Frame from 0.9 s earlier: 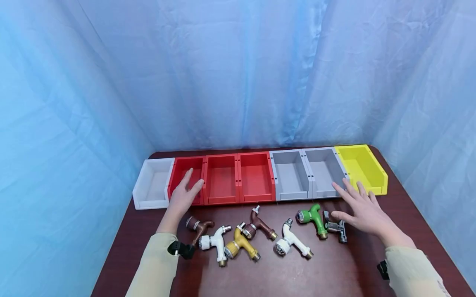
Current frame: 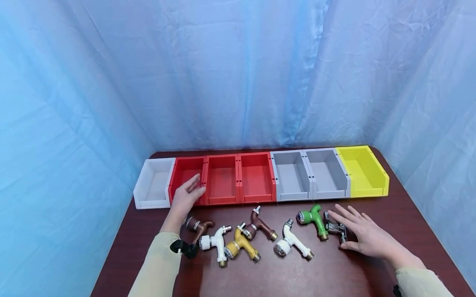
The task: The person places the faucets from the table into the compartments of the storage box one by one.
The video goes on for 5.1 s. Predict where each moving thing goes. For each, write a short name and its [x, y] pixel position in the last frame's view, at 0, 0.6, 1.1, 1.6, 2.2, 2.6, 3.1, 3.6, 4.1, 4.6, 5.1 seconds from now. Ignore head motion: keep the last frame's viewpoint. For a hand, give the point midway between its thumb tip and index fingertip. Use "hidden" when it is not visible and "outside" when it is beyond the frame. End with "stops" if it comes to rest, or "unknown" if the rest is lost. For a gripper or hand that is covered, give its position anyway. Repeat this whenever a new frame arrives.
small silver metal faucet: [338, 229] [338, 229] [335, 228] [334, 227] [336, 218] [343, 207] [355, 193] [362, 183] [364, 175] [361, 172] [357, 172]
right hand: [336, 229] [335, 233] [334, 233] [334, 233] [336, 226] [343, 215] [355, 203] [361, 194] [360, 184] [359, 179] [358, 176]

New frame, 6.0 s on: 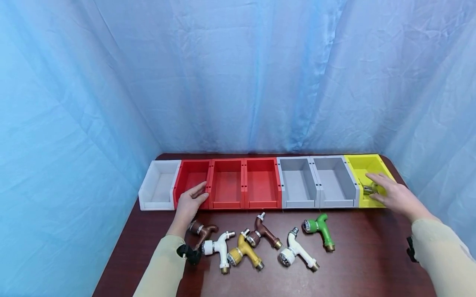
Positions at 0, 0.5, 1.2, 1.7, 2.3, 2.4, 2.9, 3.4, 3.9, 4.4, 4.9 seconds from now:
right hand: [368, 185] [363, 188] [358, 196] [350, 203] [337, 218] [334, 221] [323, 234] [319, 244] [318, 248] [316, 244] [316, 243]

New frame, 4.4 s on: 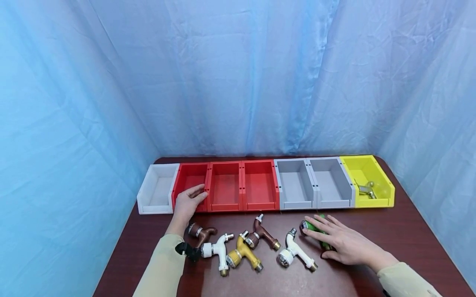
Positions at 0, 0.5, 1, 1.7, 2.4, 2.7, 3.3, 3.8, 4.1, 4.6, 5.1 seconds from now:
green faucet: [317, 228] [316, 228] [316, 226] [315, 225] [315, 225] [314, 225] [313, 225] [320, 213] [327, 205] [332, 196] [333, 191]
right hand: [315, 244] [314, 243] [314, 241] [313, 238] [313, 239] [312, 239] [312, 239] [317, 228] [323, 220] [328, 210] [330, 204]

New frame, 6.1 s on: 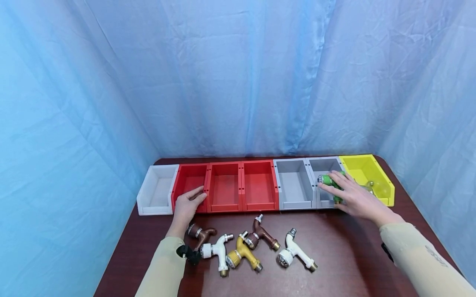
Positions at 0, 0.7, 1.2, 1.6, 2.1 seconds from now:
right hand: [329, 196] [328, 193] [328, 192] [327, 189] [326, 187]

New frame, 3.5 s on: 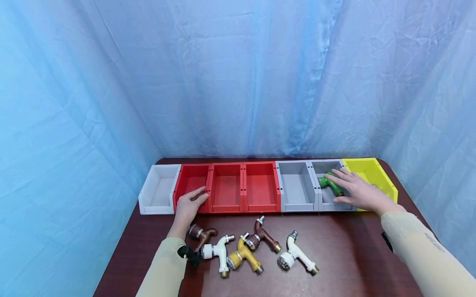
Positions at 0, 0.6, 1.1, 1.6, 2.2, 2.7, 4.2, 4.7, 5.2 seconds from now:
right hand: [330, 189] [327, 196] [322, 207] [316, 216] [310, 230] [305, 246] [298, 271] [296, 269] [296, 267]

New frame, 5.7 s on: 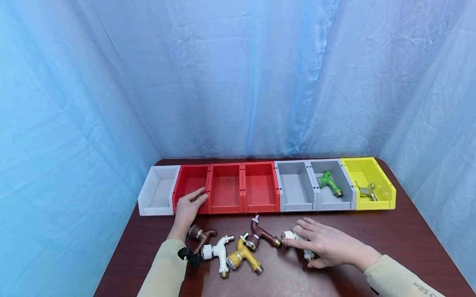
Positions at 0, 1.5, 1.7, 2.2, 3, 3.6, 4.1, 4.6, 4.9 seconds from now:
white faucet with metal nozzle: [297, 240] [296, 205] [297, 200] [297, 191] [295, 184] stops
right hand: [298, 253] [295, 217] [296, 212] [295, 203] [295, 195] [294, 195] [294, 195] [295, 193] [301, 191]

